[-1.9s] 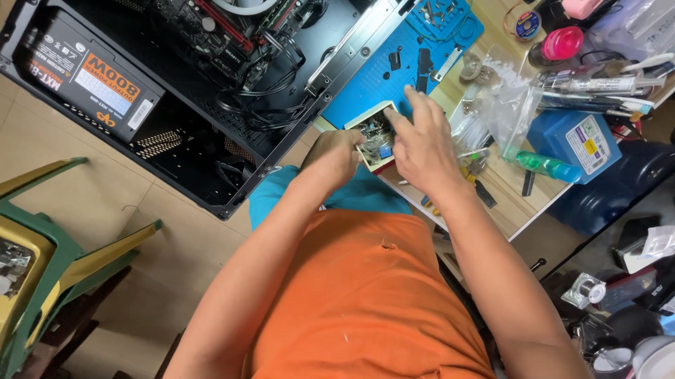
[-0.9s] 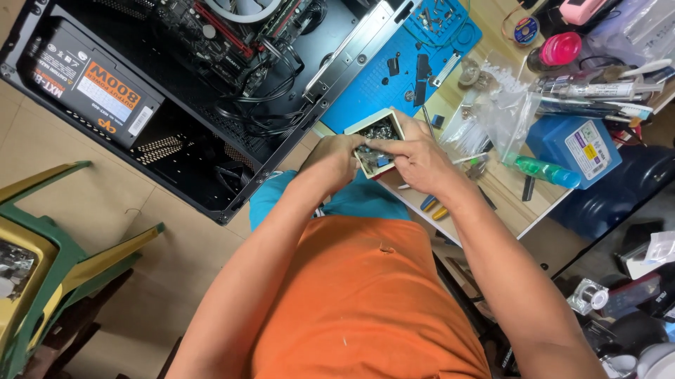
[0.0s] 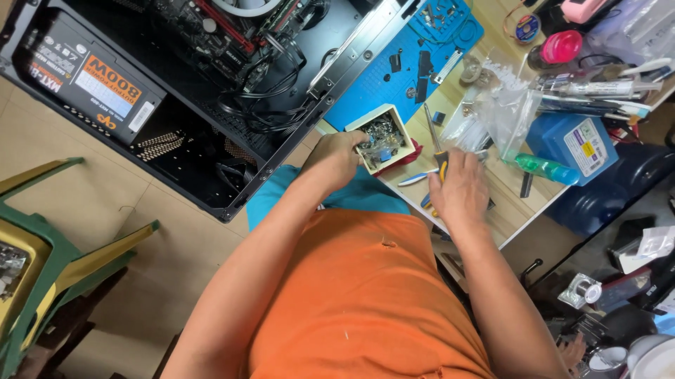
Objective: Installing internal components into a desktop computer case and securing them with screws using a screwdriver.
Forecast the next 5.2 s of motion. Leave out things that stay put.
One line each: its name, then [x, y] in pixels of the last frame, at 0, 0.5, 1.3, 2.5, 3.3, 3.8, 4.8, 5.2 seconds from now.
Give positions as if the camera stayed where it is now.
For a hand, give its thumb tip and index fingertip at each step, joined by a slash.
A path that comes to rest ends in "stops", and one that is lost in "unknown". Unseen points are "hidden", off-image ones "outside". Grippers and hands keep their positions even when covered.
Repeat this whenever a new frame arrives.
black and yellow screwdriver: [441, 160] [475, 175] [436, 167] [454, 173] [429, 168] [430, 167] [430, 168] [453, 186]
small metal screw: hidden hidden hidden [385, 176] [379, 164] [369, 159] hidden hidden
left hand: [356, 157]/[365, 143] [356, 160]/[363, 145] [359, 166]/[368, 153] [380, 176]/[384, 171] [381, 170]/[376, 156] [360, 164]/[362, 154] [382, 182]/[379, 169] [386, 165]/[383, 156]
right hand: [430, 178]/[451, 154] [474, 192]/[490, 168] [443, 182]/[449, 172] [448, 193]/[464, 175] [410, 195]/[439, 162] [410, 195]/[440, 159] [417, 192]/[437, 163] [448, 204]/[458, 186]

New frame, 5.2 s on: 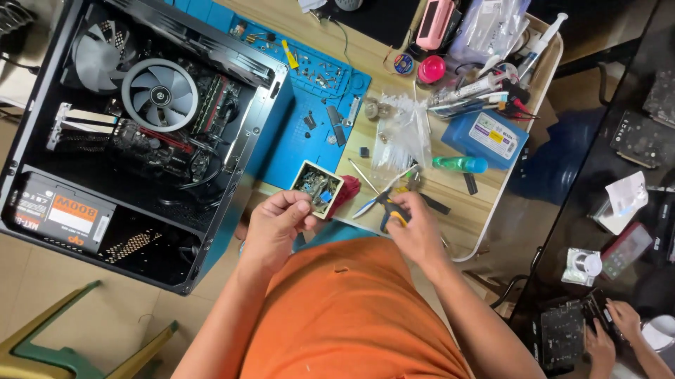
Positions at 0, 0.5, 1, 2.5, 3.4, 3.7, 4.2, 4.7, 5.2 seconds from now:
black and yellow screwdriver: [386, 203] [364, 230] [331, 240] [246, 206] [198, 192] [203, 179] [204, 175] [194, 189] [222, 213]
small metal screw: hidden [303, 197] [249, 210] [208, 169] [200, 171] [206, 169] [206, 169] [190, 172] hidden
left hand: [309, 204]/[308, 198] [294, 190]/[301, 191] [241, 207]/[251, 207] [227, 163]/[232, 145] [225, 162]/[230, 148] [227, 163]/[231, 146] [229, 163]/[233, 148] [211, 166]/[219, 155] [221, 161]/[226, 145]
right hand: [391, 220]/[395, 202] [382, 245]/[377, 225] [354, 255]/[345, 236] [264, 227]/[262, 210] [222, 225]/[207, 190] [220, 204]/[216, 167] [205, 187]/[244, 174] [185, 204]/[225, 176] [221, 236]/[254, 212]

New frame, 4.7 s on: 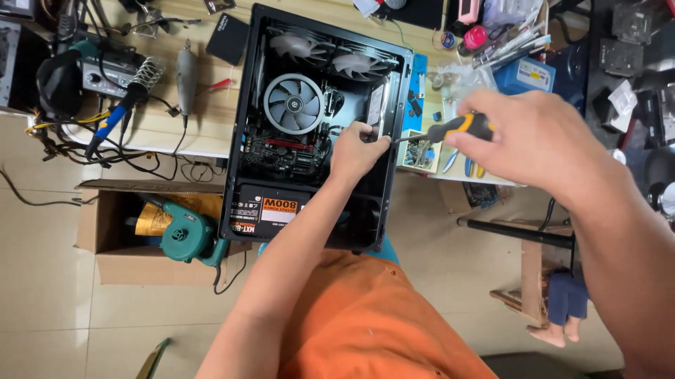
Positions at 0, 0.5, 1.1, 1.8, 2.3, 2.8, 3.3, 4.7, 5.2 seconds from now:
black and yellow screwdriver: [445, 132] [472, 142] [463, 137] [449, 130] [452, 123] [440, 124] [444, 125] [486, 122] [495, 124]
left hand: [388, 138]/[375, 134] [386, 136]/[374, 126] [396, 141]/[397, 136] [390, 138]/[390, 142] [407, 145]/[392, 140] [389, 140]/[389, 136] [396, 143]/[386, 141] [392, 140]/[390, 151] [395, 137]/[389, 143]
right hand: [454, 139]/[465, 115] [485, 153]/[493, 134] [468, 146]/[475, 123] [454, 127]/[471, 118] [469, 133]/[458, 103] [443, 125]/[470, 106] [434, 141]/[469, 109] [498, 129]/[511, 111] [520, 131]/[523, 121]

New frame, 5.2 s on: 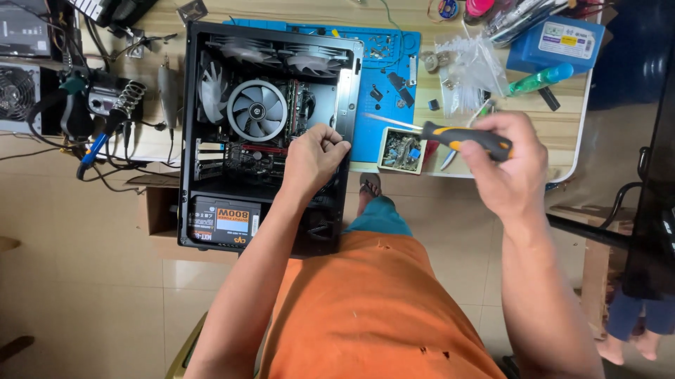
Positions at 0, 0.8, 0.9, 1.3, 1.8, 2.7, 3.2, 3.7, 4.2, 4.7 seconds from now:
black and yellow screwdriver: [439, 133] [461, 145] [458, 145] [453, 145] stops
bundle of black cables: hidden hidden hidden hidden hidden [324, 164] [325, 174] [322, 174] [336, 181] [320, 177]
left hand: [346, 145]/[339, 152] [336, 154]/[344, 126] [337, 157]/[343, 127] [338, 160]/[336, 125] [339, 157]/[338, 137] [318, 158]/[322, 157] [329, 188]/[330, 185] [319, 168]/[326, 166] [342, 192]/[341, 188] [294, 184]/[303, 182]
right hand: [465, 143]/[479, 127] [463, 163]/[478, 150] [457, 163]/[474, 150] [448, 161]/[466, 151] [448, 156]/[466, 144] [436, 196]/[447, 178] [359, 223]/[361, 201] [326, 219]/[347, 199] [333, 225]/[356, 204] [327, 221]/[349, 200]

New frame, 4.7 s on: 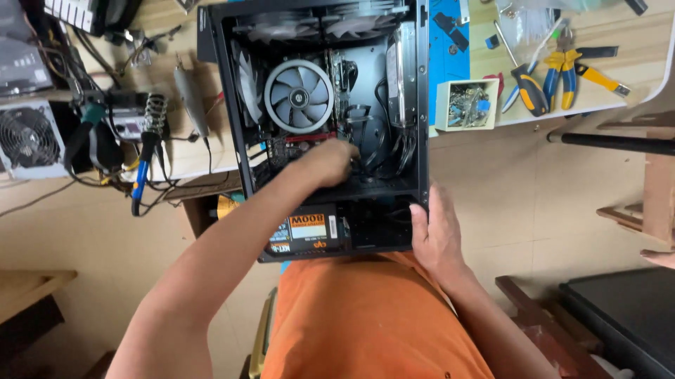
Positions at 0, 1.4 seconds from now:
left hand: [348, 167]/[356, 162] [371, 113]/[373, 107]

